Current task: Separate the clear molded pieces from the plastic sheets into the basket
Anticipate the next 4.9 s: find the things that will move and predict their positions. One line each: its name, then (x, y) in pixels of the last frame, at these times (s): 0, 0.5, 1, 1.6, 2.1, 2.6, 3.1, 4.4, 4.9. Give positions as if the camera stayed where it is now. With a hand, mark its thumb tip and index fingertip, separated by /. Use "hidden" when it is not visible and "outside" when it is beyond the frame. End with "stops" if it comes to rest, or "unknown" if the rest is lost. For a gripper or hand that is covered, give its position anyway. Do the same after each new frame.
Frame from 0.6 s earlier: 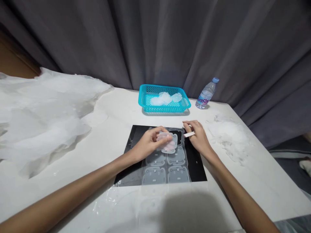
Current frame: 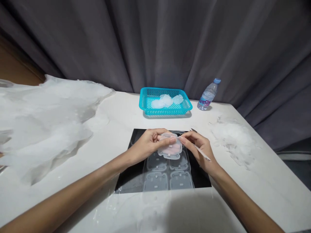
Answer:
white flat craft tool: (201, 152) (201, 150) (201, 150) (182, 147) (180, 139) stops
pink thread snips: (194, 131) (194, 131) (194, 131) (194, 131) (200, 131) (189, 134) (191, 138) (188, 141) (187, 142)
clear molded plastic piece: (170, 146) (171, 145) (172, 146) (168, 131) (167, 137) (174, 150) (171, 147) stops
left hand: (177, 140)/(176, 142) (176, 138)/(180, 139) (175, 137)/(180, 139) (171, 132)/(163, 125) (174, 134)/(170, 136) (177, 140)/(176, 140) (180, 142)/(177, 141) (179, 147)/(183, 147) (179, 148)/(182, 148)
right hand: (181, 138)/(180, 141) (183, 138)/(181, 139) (183, 138)/(181, 140) (181, 144)/(181, 141) (201, 133)/(200, 136) (189, 131)/(187, 142) (182, 142)/(179, 142) (192, 145)/(182, 139) (192, 147)/(181, 139)

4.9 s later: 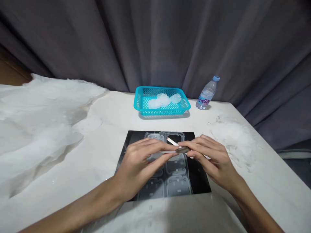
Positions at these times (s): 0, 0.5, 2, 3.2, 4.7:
white flat craft tool: (176, 144) (176, 144) (176, 144) (176, 144) (183, 154)
pink thread snips: (184, 150) (184, 150) (186, 148) (194, 130) (197, 138)
left hand: (176, 154)/(179, 154) (175, 155)/(179, 153) (174, 155)/(178, 154) (172, 140)/(173, 144) (157, 123)/(169, 138)
right hand: (190, 153)/(178, 145) (190, 152)/(179, 148) (191, 150)/(182, 147) (195, 131)/(195, 129) (188, 154)/(191, 154)

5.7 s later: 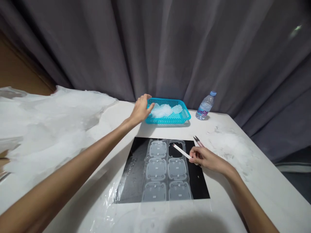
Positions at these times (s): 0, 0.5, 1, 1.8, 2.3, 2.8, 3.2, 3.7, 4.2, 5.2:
white flat craft tool: (182, 152) (179, 150) (161, 159) (157, 162) (157, 165) (159, 167) (161, 166) (168, 151) (169, 166) (162, 163)
clear molded plastic piece: (158, 149) (158, 149) (158, 149) (158, 149) (158, 149) (158, 149) (158, 150) (158, 143) (153, 155) (156, 165)
left hand: (159, 104)/(156, 101) (159, 166)/(161, 148) (159, 168)/(161, 153) (160, 168)/(160, 155) (159, 169)/(161, 154) (160, 168)/(160, 154) (161, 168)/(160, 140) (158, 156)/(147, 145) (159, 154)/(163, 155) (159, 159)/(165, 165)
right hand: (189, 159)/(193, 160) (181, 154)/(181, 155) (164, 157)/(162, 156) (161, 162)/(161, 164) (164, 163)/(162, 166) (162, 163)/(161, 165) (163, 154)/(158, 154) (165, 145)/(161, 145) (167, 157)/(162, 157) (168, 153)/(168, 157)

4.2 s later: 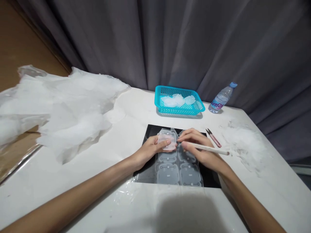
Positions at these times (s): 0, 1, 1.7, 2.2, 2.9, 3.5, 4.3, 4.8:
white flat craft tool: (207, 148) (184, 148) (175, 147) (176, 131) (181, 130) (185, 129) (199, 105) (215, 151)
clear molded plastic piece: (167, 141) (170, 150) (169, 153) (169, 153) (170, 150) (168, 146) (190, 100) hidden
clear molded plastic piece: (188, 155) (188, 155) (188, 155) (188, 155) (188, 155) (188, 155) (188, 155) (185, 142)
left hand: (174, 141)/(176, 142) (174, 145)/(178, 152) (173, 147)/(169, 159) (172, 150)/(169, 161) (172, 147)/(172, 151) (168, 143)/(165, 147) (172, 159)/(174, 140) (173, 147)/(176, 138)
right hand: (183, 143)/(178, 143) (180, 141)/(180, 144) (167, 141)/(167, 145) (176, 133)/(175, 135) (174, 143)/(176, 146) (184, 124)/(182, 124) (191, 101)/(193, 111) (197, 144)/(193, 151)

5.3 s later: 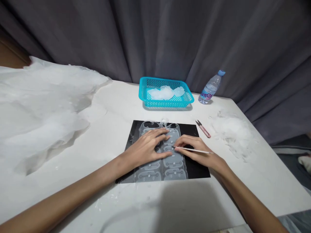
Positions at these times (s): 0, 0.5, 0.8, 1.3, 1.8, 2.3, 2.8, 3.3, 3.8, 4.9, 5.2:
white flat craft tool: (193, 150) (195, 151) (193, 153) (193, 158) (204, 143) (178, 139) (175, 132) (180, 138) (185, 138) (183, 148) (181, 149)
clear molded plastic piece: (172, 138) (172, 138) (172, 138) (170, 137) (168, 134) (160, 146) (159, 142) (160, 146) (159, 144) stops
left hand: (171, 154)/(170, 138) (172, 155)/(170, 139) (172, 154)/(170, 139) (173, 155)/(170, 130) (160, 126)/(161, 137) (164, 136)/(163, 141) (158, 141)/(155, 146) (164, 144)/(156, 142) (163, 140)/(157, 134) (159, 134)/(165, 136) (161, 136)/(163, 133)
right hand: (177, 149)/(177, 151) (181, 149)/(177, 151) (179, 150)/(175, 151) (176, 142)/(169, 140) (178, 139)/(171, 137) (171, 129)/(165, 136) (172, 127)/(173, 131) (166, 137)/(167, 141) (180, 127)/(177, 127) (173, 138)/(168, 135) (169, 141)/(169, 140)

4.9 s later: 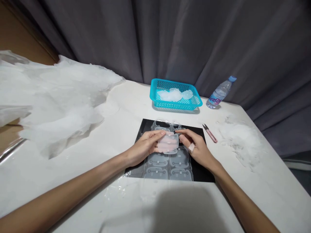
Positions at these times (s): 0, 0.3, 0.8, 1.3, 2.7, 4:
white flat craft tool: (191, 148) (190, 148) (186, 148) (178, 148) stops
pink thread snips: (210, 133) (210, 133) (210, 133) (208, 130) (179, 138) (177, 140)
clear molded plastic piece: (168, 143) (168, 141) (163, 136) stops
left hand: (168, 132)/(174, 135) (170, 135)/(171, 132) (171, 139)/(164, 135) (171, 140)/(165, 138) (169, 136)/(163, 134) (170, 142)/(169, 140)
right hand: (181, 137)/(176, 134) (177, 140)/(177, 140) (182, 152)/(180, 139) (207, 133)/(208, 134) (183, 141)/(174, 139) (183, 145)/(172, 137)

